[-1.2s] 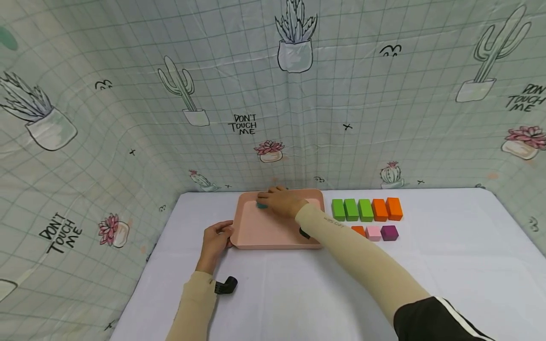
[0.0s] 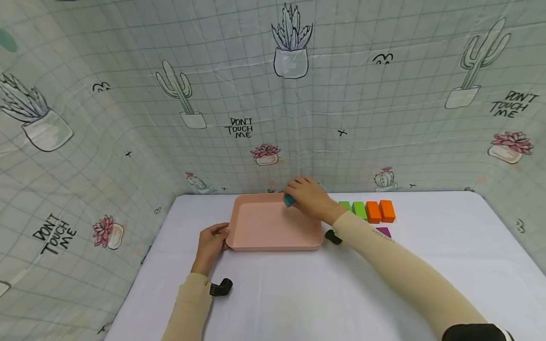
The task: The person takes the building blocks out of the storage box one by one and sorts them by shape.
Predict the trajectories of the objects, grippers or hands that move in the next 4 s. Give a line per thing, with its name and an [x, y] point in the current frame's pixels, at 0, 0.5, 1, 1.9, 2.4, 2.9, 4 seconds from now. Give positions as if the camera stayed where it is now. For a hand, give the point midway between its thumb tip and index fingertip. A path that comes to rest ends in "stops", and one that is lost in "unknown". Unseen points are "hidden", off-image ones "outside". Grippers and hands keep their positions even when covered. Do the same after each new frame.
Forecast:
teal cube block: [289, 200] [323, 207] [358, 214] [403, 231] [401, 234] stops
right hand: [289, 200] [324, 208] [359, 215] [404, 230] [401, 233] [398, 234] [396, 233]

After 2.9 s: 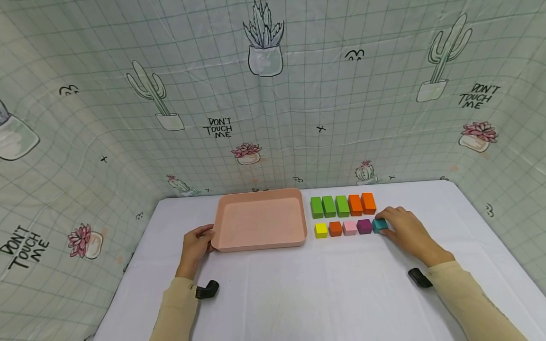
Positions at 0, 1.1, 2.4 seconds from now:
right hand: [378, 225] [376, 224] [390, 221]

